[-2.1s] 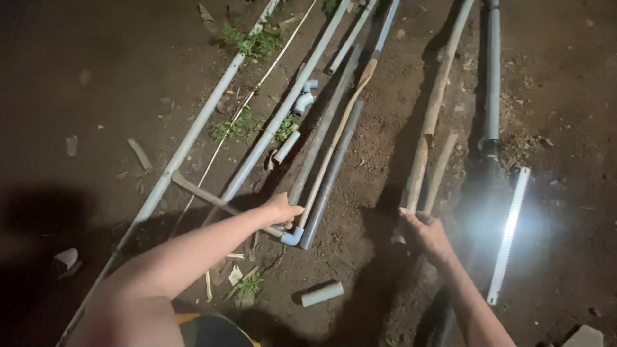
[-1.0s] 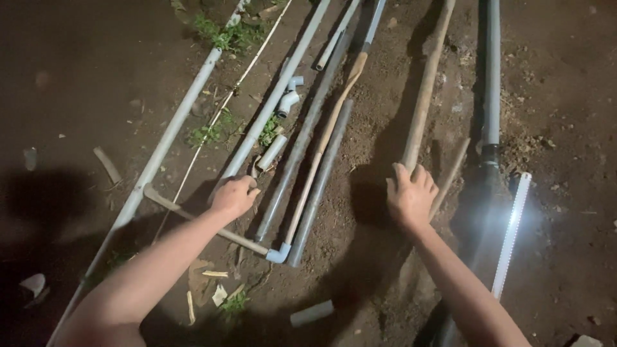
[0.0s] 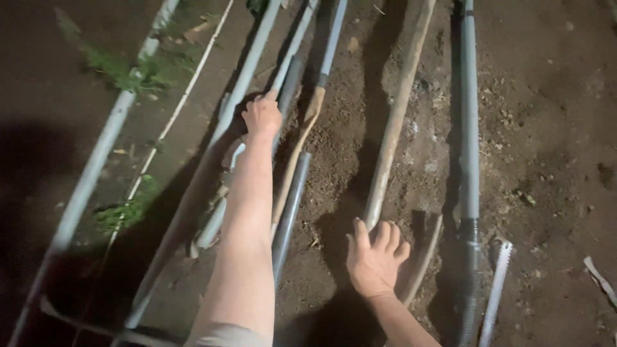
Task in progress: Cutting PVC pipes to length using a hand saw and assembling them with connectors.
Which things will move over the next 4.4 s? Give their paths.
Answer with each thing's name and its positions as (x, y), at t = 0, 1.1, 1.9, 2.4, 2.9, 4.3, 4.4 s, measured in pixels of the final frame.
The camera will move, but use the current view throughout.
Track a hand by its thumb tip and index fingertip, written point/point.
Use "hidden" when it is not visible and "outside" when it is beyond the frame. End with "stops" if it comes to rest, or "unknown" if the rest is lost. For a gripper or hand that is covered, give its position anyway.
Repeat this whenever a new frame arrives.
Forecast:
long wooden branch: (398, 111) (407, 128) (277, 173) (277, 173) (261, 118) (363, 78) (358, 82)
light gray PVC pipe: (294, 46) (304, 116) hidden outside hidden (423, 317) (418, 314)
left hand: (270, 107)/(275, 96) (268, 176)/(266, 175) outside outside outside outside/(383, 339) outside/(383, 339)
right hand: (351, 239)/(362, 218) (349, 225)/(359, 209) (396, 335)/(394, 315) (297, 336)/(316, 311) (245, 272)/(253, 260) (410, 282)/(395, 273) (402, 288)/(390, 280)

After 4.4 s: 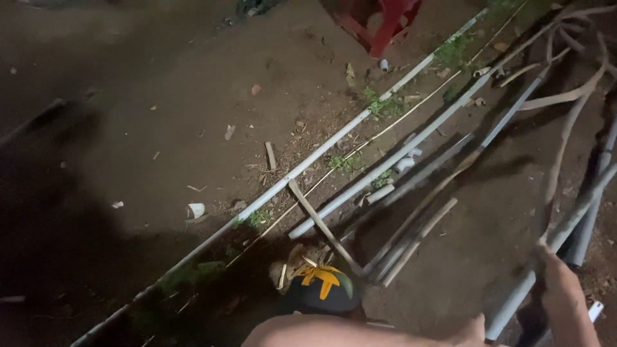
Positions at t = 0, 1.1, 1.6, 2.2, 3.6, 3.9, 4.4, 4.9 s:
long wooden branch: (564, 140) (565, 166) (575, 154) (561, 140) (589, 178) outside outside outside
light gray PVC pipe: (564, 231) (484, 265) (492, 268) (478, 264) (489, 269) (489, 285) (493, 295) (481, 241)
left hand: (495, 345)/(484, 328) (483, 309)/(446, 289) (483, 316)/(451, 294) (476, 305)/(449, 293) (479, 311)/(450, 295) (484, 317)/(463, 310) (479, 324)/(469, 324) (405, 288)/(415, 279)
right hand: (545, 248)/(532, 250) (535, 239)/(540, 246) (526, 217)/(525, 232) (510, 229)/(513, 238) (557, 245)/(551, 249) (584, 260)/(584, 263) (559, 262)/(551, 266) (567, 254)/(562, 252)

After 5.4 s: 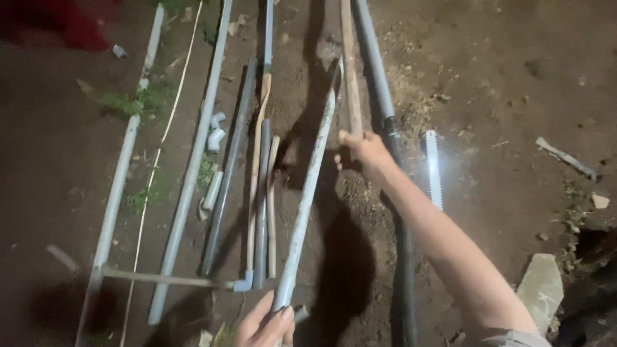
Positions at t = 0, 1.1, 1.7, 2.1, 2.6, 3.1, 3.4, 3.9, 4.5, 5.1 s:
long wooden branch: (350, 63) (297, 70) (174, 117) (116, 134) (170, 148) (44, 179) (33, 185) (34, 176) (53, 183) (70, 204)
light gray PVC pipe: (306, 202) (292, 183) (138, 157) (174, 214) (368, 302) (428, 297) (425, 304) (416, 301) (412, 321) (389, 317)
left hand: (286, 315)/(291, 293) (313, 306)/(293, 265) (244, 206)/(236, 201) (241, 204)/(241, 186) (262, 194)/(267, 185) (165, 180)/(146, 184) (147, 185)/(125, 201) (155, 180)/(136, 179) (180, 189)/(167, 188) (140, 200)/(142, 199)
right hand: (341, 134)/(345, 134) (283, 129)/(288, 126) (255, 244)/(255, 214) (263, 290)/(263, 225) (399, 302)/(385, 267) (493, 325)/(484, 295) (491, 332)/(484, 298) (476, 320)/(467, 286) (456, 322)/(432, 282) (351, 298)/(360, 278)

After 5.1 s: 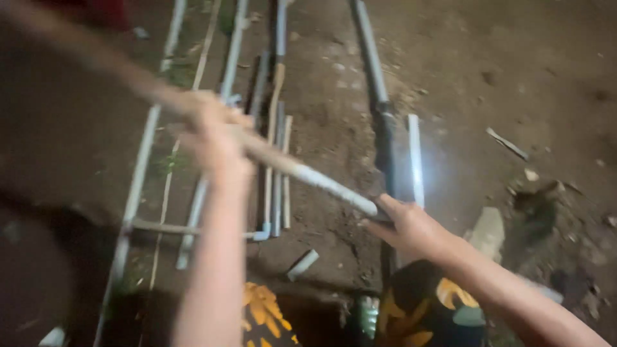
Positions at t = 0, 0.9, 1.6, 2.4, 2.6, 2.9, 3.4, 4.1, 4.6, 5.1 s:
long wooden branch: (154, 89) (189, 172) (295, 126) (319, 129) (314, 120) (307, 127) (285, 144) stops
light gray PVC pipe: (405, 222) (501, 213) (479, 192) stops
hand saw blade: (416, 164) (416, 164) (416, 164) (479, 137) (459, 137) (435, 141) (404, 149) (355, 211) (394, 193) (383, 211)
flat wooden stick: (185, 229) (185, 229) (185, 229) (185, 229) (185, 229) (185, 229) (185, 229) (197, 240) (209, 232) (212, 236)
left hand: (206, 98)/(204, 102) (301, 286)/(287, 272) (281, 141)/(280, 140) (328, 192)/(312, 191) (334, 204)/(313, 198) (332, 202)/(318, 195) (226, 181)/(222, 163) (244, 228)/(244, 225) (235, 223)/(233, 226) (241, 225)/(233, 222)
right hand: (366, 226)/(376, 211) (480, 232)/(487, 236) (492, 240)/(521, 248) (451, 196)/(459, 187) (446, 191)/(453, 188) (440, 188)/(447, 180) (454, 181)/(447, 184) (458, 261)/(457, 275) (485, 238)/(486, 260) (498, 218)/(492, 217)

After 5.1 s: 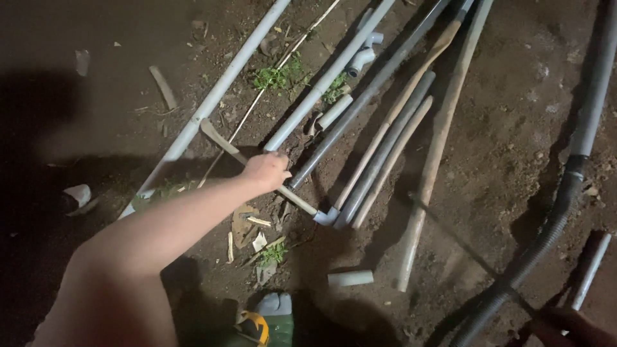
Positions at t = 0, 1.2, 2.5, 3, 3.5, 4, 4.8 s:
hand saw blade: (472, 255) (465, 268) (534, 237) stops
flat wooden stick: (255, 171) (248, 171) (236, 127) (218, 121) (234, 132) (228, 143) (228, 142)
thin stick with blue PVC elbow: (386, 125) (386, 125) (396, 117) (390, 120) (381, 125) (369, 130) (373, 126)
left hand: (292, 176)/(283, 166) (260, 189)/(264, 184) (263, 154)/(255, 140) (259, 161)/(251, 144) (326, 192)/(325, 195) (306, 201)/(304, 195) (285, 206)/(293, 203)
right hand: (588, 325)/(578, 318) (533, 342)/(525, 319) unknown

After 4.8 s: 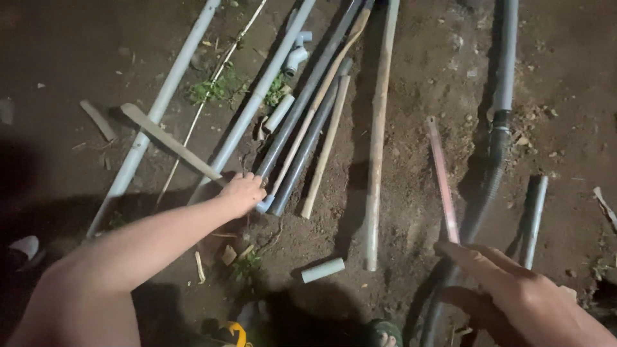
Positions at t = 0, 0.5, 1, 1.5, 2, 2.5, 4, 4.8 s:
flat wooden stick: (181, 151) (207, 148) (223, 132) (262, 173) (259, 197) (264, 205) (297, 218) (289, 216)
thin stick with blue PVC elbow: (313, 109) (355, 110) (380, 111) (414, 122) (399, 133) (405, 142) (424, 142) (423, 144)
left hand: (246, 202)/(254, 197) (287, 213)/(297, 205) (340, 221)/(342, 211) (380, 236)/(389, 218) (367, 247)/(377, 233) (358, 245)/(352, 230) (377, 237)/(353, 247) (350, 225)/(329, 236)
right hand: (456, 301)/(439, 244) (437, 284)/(420, 253) (423, 263)/(408, 225) (407, 219)/(415, 218) (383, 218)/(386, 219) (390, 218)/(395, 219) (409, 233)/(408, 232) (409, 234)/(417, 213)

